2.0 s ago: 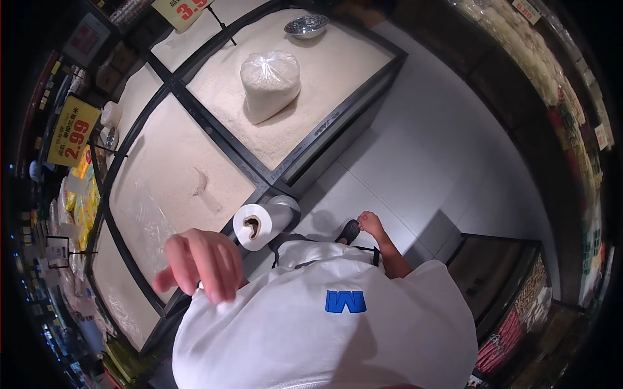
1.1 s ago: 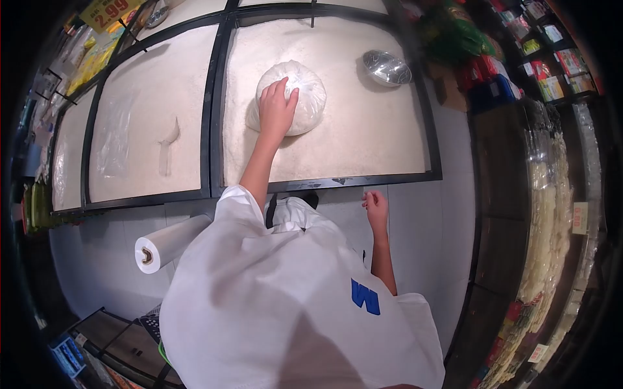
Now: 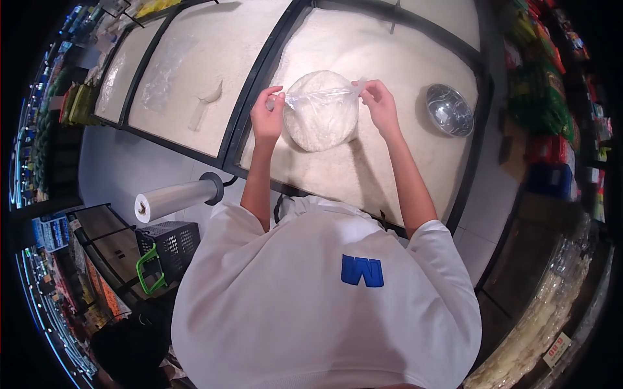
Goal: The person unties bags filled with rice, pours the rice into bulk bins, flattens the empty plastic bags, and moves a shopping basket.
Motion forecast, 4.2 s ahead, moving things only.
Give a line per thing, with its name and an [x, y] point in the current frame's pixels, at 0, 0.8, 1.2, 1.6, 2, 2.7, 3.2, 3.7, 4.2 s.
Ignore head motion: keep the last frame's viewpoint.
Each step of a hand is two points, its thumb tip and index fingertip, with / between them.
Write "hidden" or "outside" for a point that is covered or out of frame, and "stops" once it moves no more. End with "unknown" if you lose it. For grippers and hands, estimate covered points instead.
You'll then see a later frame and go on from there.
clear plastic rice bag: [320, 112] [318, 111] [324, 104] [350, 83] [349, 92] [343, 98] [347, 90] [354, 90] [351, 105]
left hand: [281, 94]/[280, 90] [309, 144]/[308, 108] [314, 127]/[314, 91] [334, 103]/[333, 63] [348, 84]/[336, 61] [321, 94]/[310, 77] [331, 98]/[314, 79] [339, 94]/[312, 85] [310, 119]/[300, 113]
right hand: [360, 91]/[360, 88] [333, 156]/[363, 115] [334, 138]/[366, 102] [351, 111]/[375, 94] [357, 106]/[372, 97] [354, 122]/[369, 114] [348, 112]/[369, 111] [369, 103]/[376, 115] [372, 158]/[372, 159]

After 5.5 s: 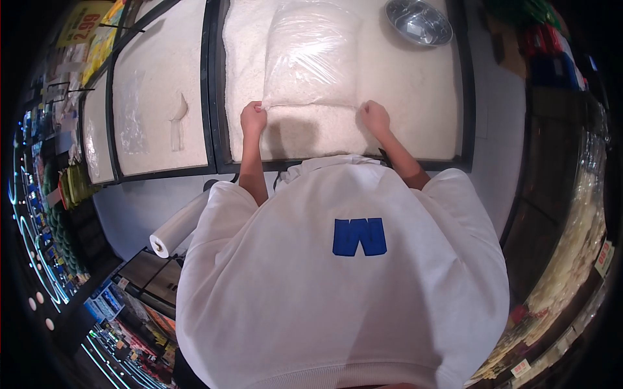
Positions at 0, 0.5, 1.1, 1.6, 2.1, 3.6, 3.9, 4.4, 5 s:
clear plastic rice bag: [311, 56] [312, 56] [311, 57] [311, 57] [311, 56] [302, 57] [303, 64] [305, 78] [310, 77]
left hand: [261, 111]/[261, 104] [259, 106]/[255, 114] [256, 112]/[248, 112] [264, 109]/[261, 114] [266, 106]/[264, 113] [210, 66]/[212, 75] [202, 71]/[205, 79] [188, 70]/[193, 78] [173, 48]/[184, 53]
right hand: [363, 110]/[365, 108] [364, 108]/[368, 117] [364, 108]/[366, 107] [358, 110]/[358, 111] [353, 107]/[352, 110] [398, 59]/[393, 69] [406, 64]/[403, 76] [428, 68]/[422, 78] [471, 60]/[462, 66]

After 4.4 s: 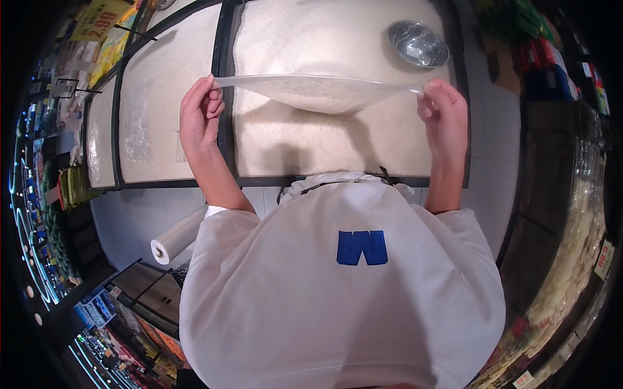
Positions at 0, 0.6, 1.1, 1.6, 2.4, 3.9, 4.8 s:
clear plastic rice bag: [319, 91] [326, 81] [337, 73] [332, 77] [319, 48] [292, 90] [301, 97]
left hand: [209, 77]/[213, 85] [202, 52]/[211, 58] [192, 46]/[207, 48] [175, 50]/[193, 48] outside [247, 151]/[235, 152] [476, 159]/[475, 143]
right hand: [426, 85]/[422, 94] [463, 76]/[456, 81] [493, 95]/[486, 96] [496, 98]/[486, 98] outside [366, 145]/[361, 148] [454, 230]/[454, 228]

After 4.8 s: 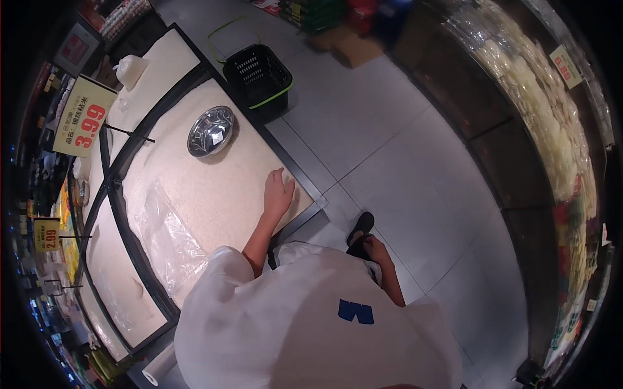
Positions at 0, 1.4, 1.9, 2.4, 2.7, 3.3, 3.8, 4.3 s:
black shopping basket with green handle: [258, 80] [258, 80] [258, 80] [254, 76] [247, 63] [235, 39] [238, 52] [238, 52]
left hand: [292, 181]/[282, 168] [252, 106]/[241, 105] [263, 28]/[259, 35] [253, 22]/[250, 29] [250, 19]/[250, 23] [257, 22]/[259, 25] [268, 46]/[273, 50] [250, 31]/[250, 33]
right hand: [369, 241]/[369, 238] [339, 26]/[339, 29] [275, 5]/[275, 8] [247, 15]/[251, 18] [236, 8]/[236, 13] [249, 6]/[247, 11] [248, 31]/[248, 34] [249, 23]/[252, 25]

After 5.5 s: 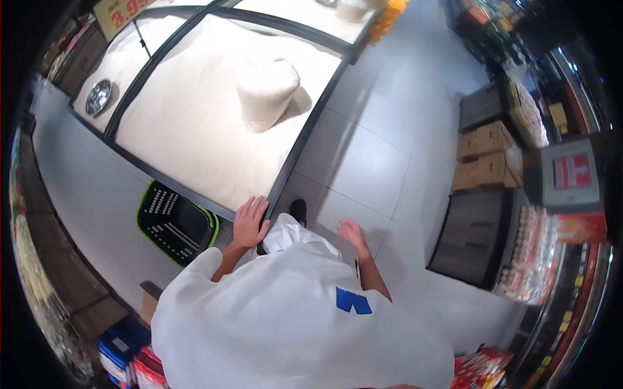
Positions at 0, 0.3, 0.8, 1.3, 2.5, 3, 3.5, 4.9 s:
clear plastic rice bag: [266, 93] [266, 93] [268, 89] [268, 91] [261, 100] [262, 103] [251, 98] [238, 102]
left hand: [267, 224]/[266, 204] [262, 203]/[257, 186] [272, 63]/[263, 60] [268, 59]/[264, 60] [246, 103]/[243, 104] [286, 97]/[249, 94] [270, 81]/[234, 86] [270, 99]/[246, 106]
right hand: [343, 225]/[339, 224] [348, 111]/[345, 110] [273, 47]/[266, 49] [270, 53]/[265, 54] [262, 38]/[259, 38] [294, 80]/[273, 63] [275, 73]/[257, 56] [274, 79]/[264, 67]

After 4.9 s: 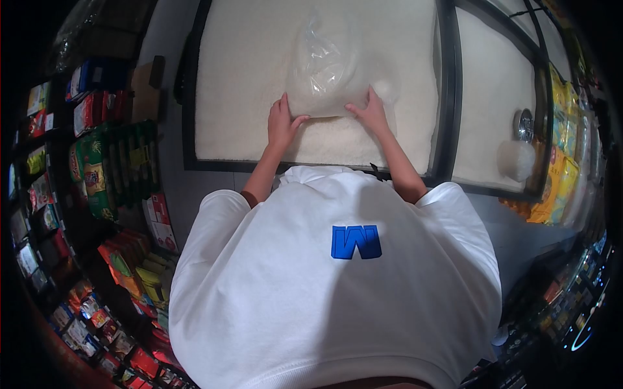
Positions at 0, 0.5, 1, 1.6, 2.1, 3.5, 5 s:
clear plastic rice bag: [323, 70] [329, 65] [340, 56] [338, 59] [337, 59] [366, 62] [364, 70]
left hand: [307, 117]/[285, 94] [313, 94]/[293, 86] [322, 76]/[300, 71] [296, 104]/[282, 110] [288, 106]/[285, 112] [357, 34]/[357, 43] [309, 36]/[308, 46]
right hand: [346, 106]/[365, 83] [349, 88]/[368, 90] [363, 83]/[371, 88] [366, 115]/[371, 109] [363, 115]/[371, 108] [364, 117]/[374, 119] [390, 126]/[400, 129]

